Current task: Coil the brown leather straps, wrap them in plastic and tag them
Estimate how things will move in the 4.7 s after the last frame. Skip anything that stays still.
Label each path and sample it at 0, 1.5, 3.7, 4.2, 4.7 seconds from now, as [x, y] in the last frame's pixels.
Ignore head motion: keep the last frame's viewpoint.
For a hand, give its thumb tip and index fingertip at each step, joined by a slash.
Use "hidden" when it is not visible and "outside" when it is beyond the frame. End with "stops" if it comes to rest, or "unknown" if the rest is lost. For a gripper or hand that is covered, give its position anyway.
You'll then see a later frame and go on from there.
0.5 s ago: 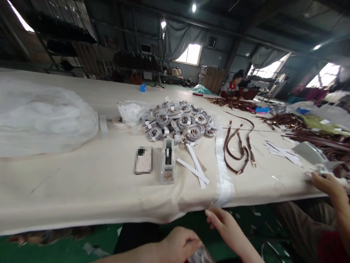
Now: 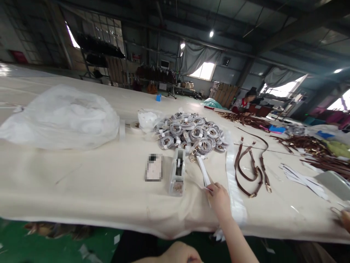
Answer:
beige-backed paper strip: [199, 186] [207, 262] [193, 184] stops
left hand: outside [205, 260]/outside outside [208, 261]/outside [205, 259]/outside
right hand: [208, 189]/[206, 191] outside [229, 197]/[226, 186] unknown

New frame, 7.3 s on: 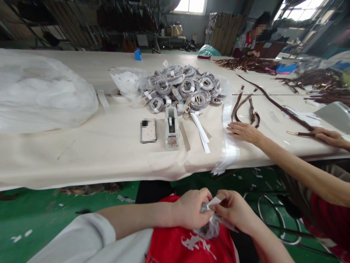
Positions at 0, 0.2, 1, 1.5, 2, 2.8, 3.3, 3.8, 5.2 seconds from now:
plastic-wrapped coiled strap: [209, 225] [209, 223] [209, 214] [206, 214] [194, 208] [186, 209] [186, 201] [186, 194] [194, 192]
white paper tag strip: [213, 202] [212, 202] [213, 198] [210, 197] [202, 203] [195, 203] hidden hidden [193, 187]
left hand: [210, 215]/[210, 204] [207, 216]/[209, 205] [207, 212]/[210, 196] [204, 205]/[207, 200] [202, 196]/[207, 199] [198, 201]/[198, 198] unknown
right hand: [210, 207]/[218, 209] [211, 206]/[220, 207] [211, 200]/[212, 204] [210, 200]/[214, 203] [211, 210]/[200, 201] [197, 213]/[194, 207] [171, 131]/[172, 136] [171, 143]/[174, 150] [196, 191]/[198, 205]

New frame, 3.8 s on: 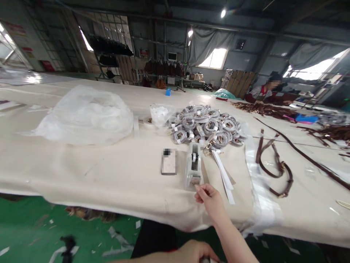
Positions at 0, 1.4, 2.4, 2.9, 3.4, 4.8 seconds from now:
plastic-wrapped coiled strap: [206, 260] [220, 262] [218, 256] outside outside outside
white paper tag strip: hidden [219, 253] [215, 243] [222, 250] outside outside
left hand: outside [220, 250]/[217, 239] [219, 256]/[218, 237] [223, 261]/[229, 245] outside/[236, 256] outside/[232, 258]
right hand: [197, 184]/[198, 192] outside outside outside/[227, 259] outside outside

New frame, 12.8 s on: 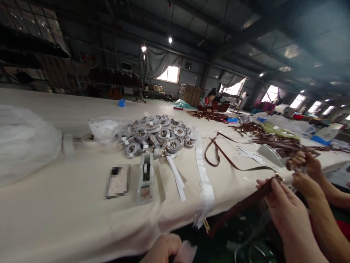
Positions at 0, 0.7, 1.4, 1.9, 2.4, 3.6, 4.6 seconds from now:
translucent plastic sleeve: [186, 253] outside outside outside outside outside outside
brown leather strap with buckle: [268, 186] [222, 219] [212, 245] [212, 246] [215, 247] [201, 243] [202, 252]
right hand: [268, 182]/[262, 182] [220, 233]/[216, 227] outside [218, 258]/[204, 262] [221, 245]/[212, 254] outside outside

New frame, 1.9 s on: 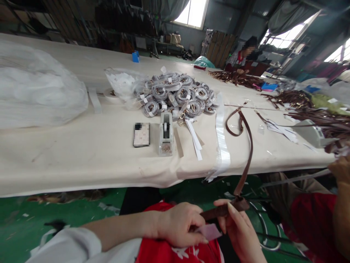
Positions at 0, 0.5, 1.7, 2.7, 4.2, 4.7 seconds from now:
translucent plastic sleeve: [209, 232] [208, 235] [204, 225] [204, 243] stops
brown leather strap with buckle: [238, 200] [237, 201] [227, 197] [225, 203] [235, 210] [232, 207]
left hand: [206, 248]/[192, 236] [205, 249]/[192, 238] [201, 241]/[188, 232] [199, 253]/[193, 242] [199, 252]/[190, 244] [200, 246]/[192, 241]
right hand: [231, 205]/[216, 204] [235, 198]/[224, 201] [208, 207]/[213, 224] [205, 224]/[217, 237] [208, 228]/[216, 242] [208, 226]/[216, 239]

